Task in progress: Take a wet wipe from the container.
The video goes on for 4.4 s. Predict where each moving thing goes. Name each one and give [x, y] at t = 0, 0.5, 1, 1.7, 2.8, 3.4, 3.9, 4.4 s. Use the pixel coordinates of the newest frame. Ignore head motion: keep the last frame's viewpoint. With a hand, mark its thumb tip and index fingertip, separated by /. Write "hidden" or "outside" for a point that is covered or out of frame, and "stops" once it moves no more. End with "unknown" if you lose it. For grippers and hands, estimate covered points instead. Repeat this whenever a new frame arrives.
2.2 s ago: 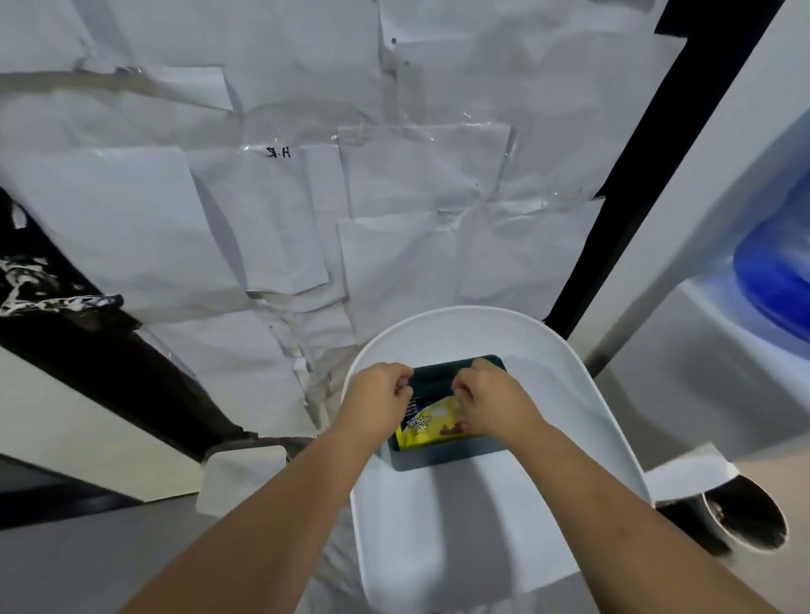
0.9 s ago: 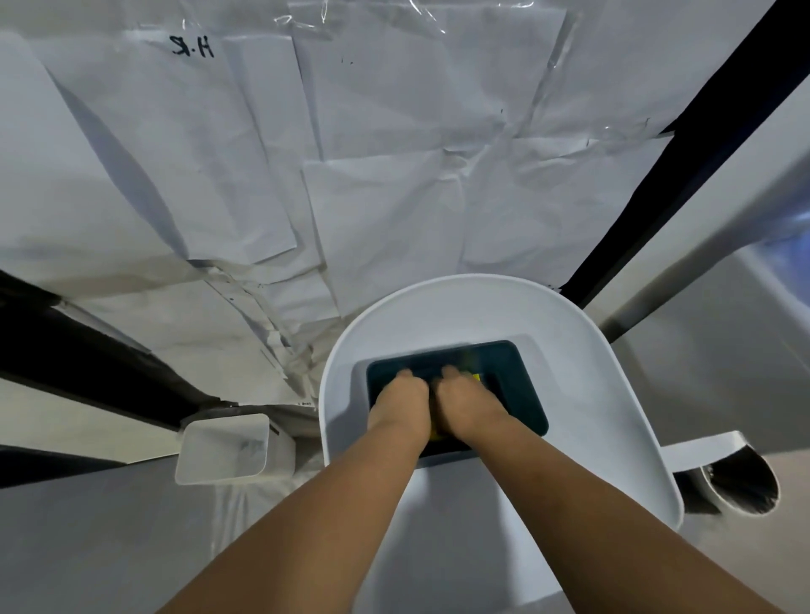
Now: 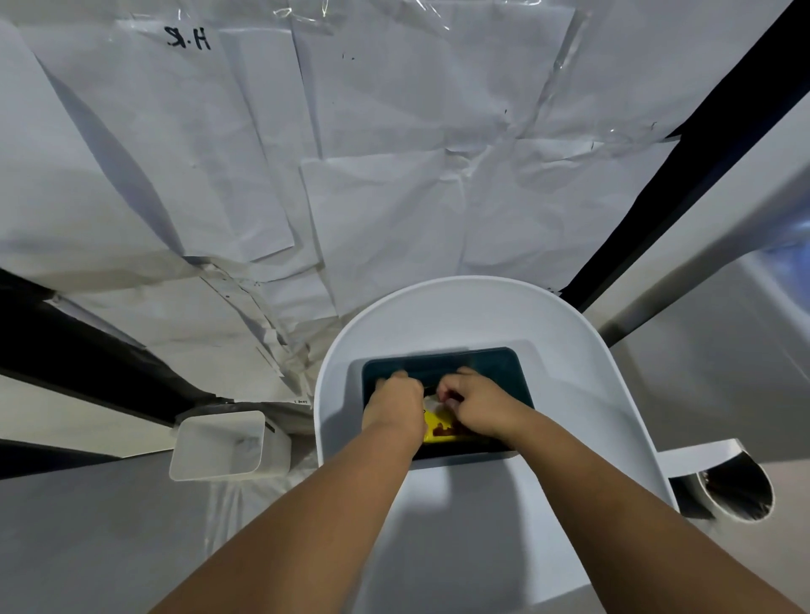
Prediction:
white wet wipe: [434, 403] [435, 398] [442, 390] [444, 394] [437, 385] [420, 397] [429, 382] [423, 403]
left hand: [408, 420]/[410, 394] [413, 422]/[407, 395] [418, 423]/[408, 403] [409, 399]/[419, 399] [400, 370]/[407, 372] [409, 369]/[421, 371] [370, 346]/[383, 358] [386, 342]/[401, 352]
right hand: [447, 400]/[439, 405] [449, 393]/[446, 398] [456, 373]/[449, 381] [466, 366]/[446, 368] [466, 385]/[459, 373] [432, 390]/[425, 360] [464, 365]/[459, 361] [452, 399]/[447, 380]

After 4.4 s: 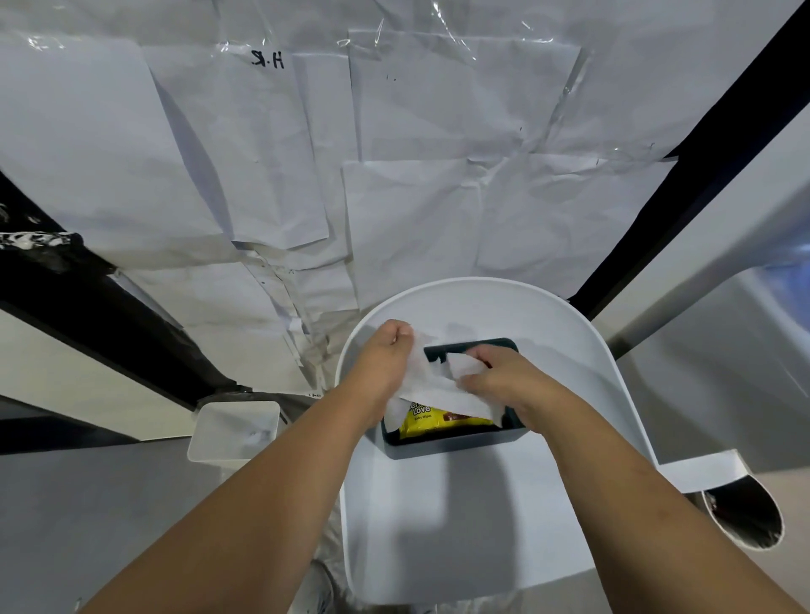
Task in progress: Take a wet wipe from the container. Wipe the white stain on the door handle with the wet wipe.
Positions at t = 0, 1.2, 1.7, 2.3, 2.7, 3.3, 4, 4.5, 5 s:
white wet wipe: [434, 384] [419, 358] [293, 373] [69, 345] [20, 304] [12, 234] [73, 254] [55, 254] [48, 253]
left hand: [404, 326]/[416, 336] [363, 327]/[373, 333] [237, 318]/[261, 325] [32, 319]/[52, 327] outside outside outside outside outside
right hand: [460, 382]/[457, 366] [473, 357]/[461, 336] [326, 358]/[329, 365] [107, 298]/[82, 306] [34, 251]/[27, 252] [9, 186]/outside [81, 230]/[88, 241] [93, 260]/[66, 257] [86, 267]/[56, 250]

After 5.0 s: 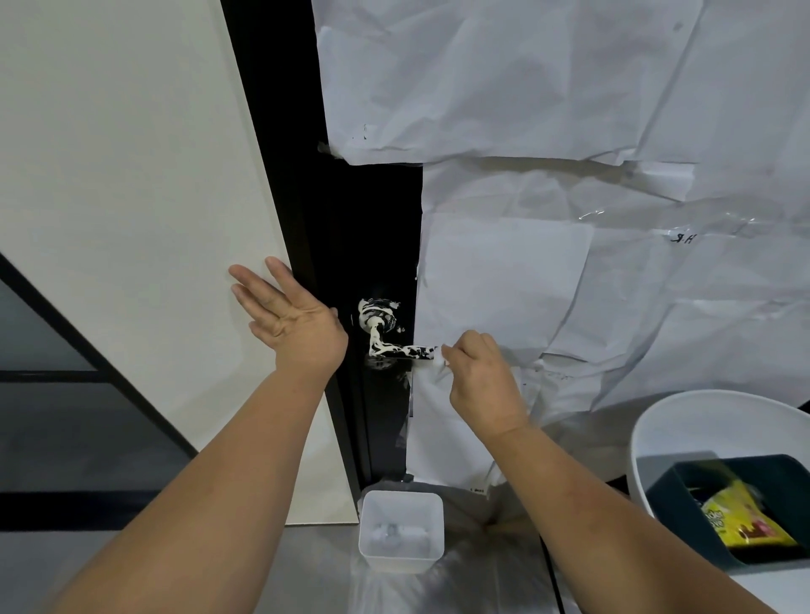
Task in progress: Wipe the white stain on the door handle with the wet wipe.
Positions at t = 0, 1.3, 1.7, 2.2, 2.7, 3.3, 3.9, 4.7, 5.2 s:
white wet wipe: [442, 361] [451, 364] [442, 359] [433, 357] [412, 348] [400, 373] [406, 386] [400, 359] [406, 361]
right hand: [473, 375]/[451, 359] [478, 360]/[456, 343] [459, 362]/[454, 355] [463, 371]/[437, 343] [430, 362]/[416, 341] [419, 383]/[401, 358] [435, 396]/[412, 373] [438, 378]/[416, 350] [434, 377]/[421, 364]

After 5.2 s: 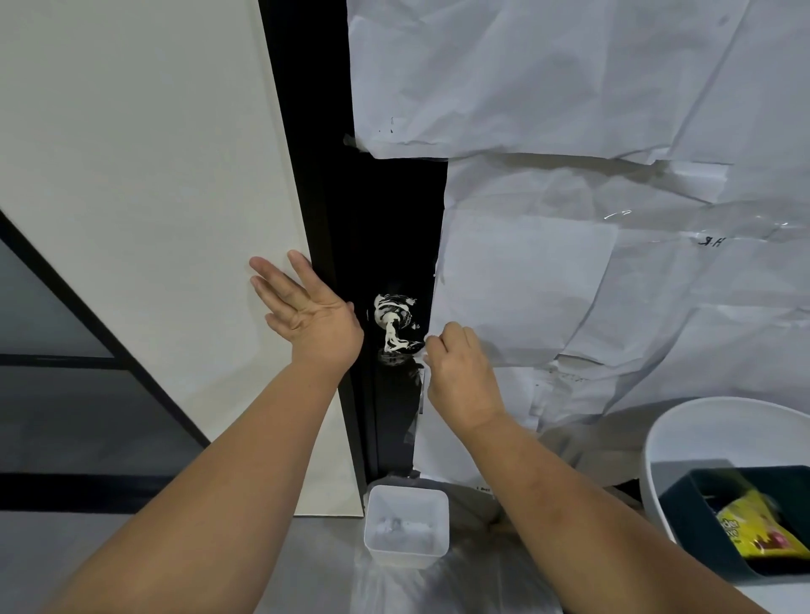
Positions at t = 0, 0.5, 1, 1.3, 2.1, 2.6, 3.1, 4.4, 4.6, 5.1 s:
white wet wipe: [421, 358] [452, 356] [481, 357] [450, 356] [417, 358] [406, 357] [399, 358] [401, 337] [415, 331] [384, 399]
right hand: [449, 376]/[437, 362] [481, 370]/[463, 345] [485, 375]/[473, 359] [439, 376]/[440, 359] [450, 377]/[433, 364] [436, 364]/[419, 350] [424, 373]/[399, 347] [400, 365]/[393, 338] [426, 339]/[416, 322] [404, 392]/[385, 381]

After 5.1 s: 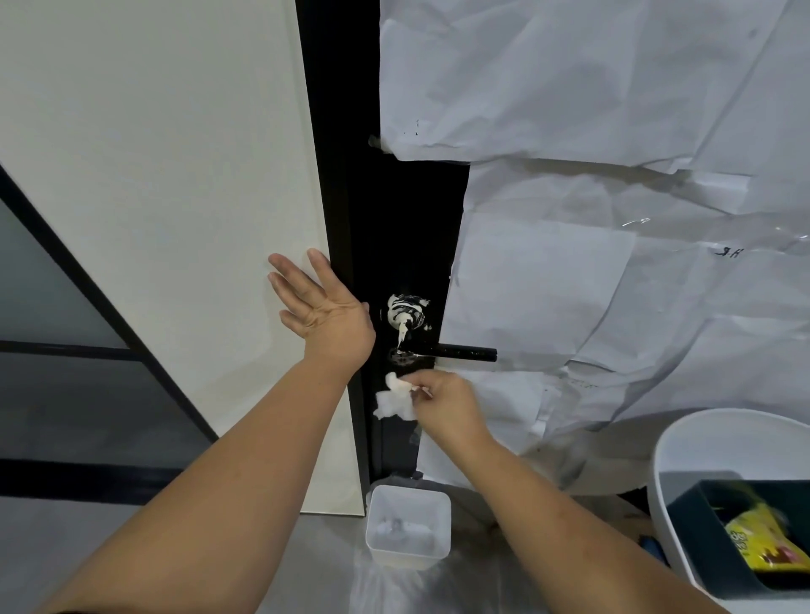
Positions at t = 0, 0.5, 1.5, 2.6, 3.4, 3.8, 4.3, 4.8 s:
white wet wipe: [395, 399] [418, 357] [411, 352] [404, 353] [423, 350] [418, 336] [414, 337] [409, 340]
left hand: [363, 300]/[304, 255] [367, 307]/[305, 254] [346, 329]/[364, 301] [361, 343]/[379, 340] [420, 344]/[399, 356] [409, 335]/[405, 348] [409, 339]/[404, 340] [398, 327]/[397, 339]
right hand: [415, 393]/[396, 382] [427, 367]/[421, 362] [429, 342]/[426, 329] [448, 342]/[438, 325] [461, 348]/[444, 326] [472, 370]/[453, 355] [472, 368]/[454, 360] [475, 376]/[458, 358]

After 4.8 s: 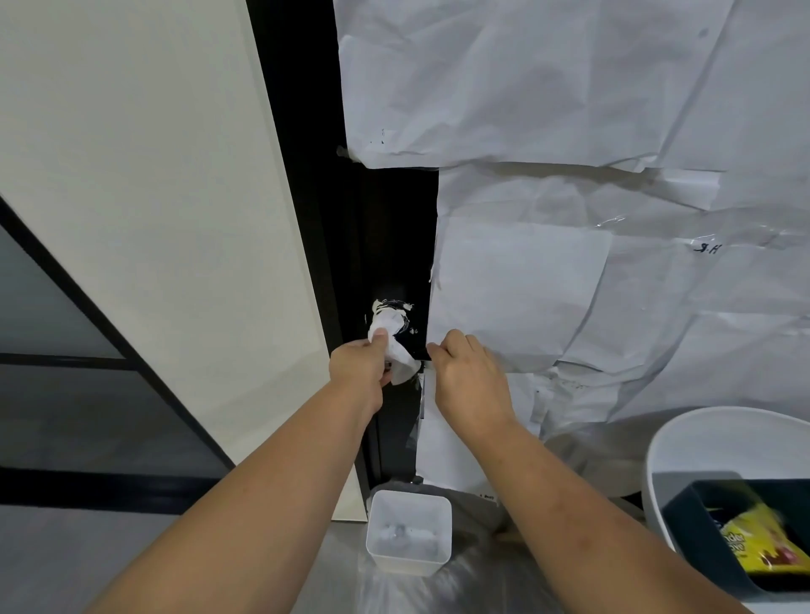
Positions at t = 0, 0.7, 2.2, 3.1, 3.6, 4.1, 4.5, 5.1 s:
white wet wipe: [392, 344] [398, 323] [397, 342] [390, 327] [391, 336] [395, 331] [400, 329] [387, 337]
left hand: [382, 331]/[381, 343] [387, 315]/[382, 320] [396, 326]/[405, 330] [387, 329]/[379, 333] [380, 321]/[386, 332] [404, 330]/[391, 329] [398, 322]/[387, 327] [383, 333]/[373, 338]

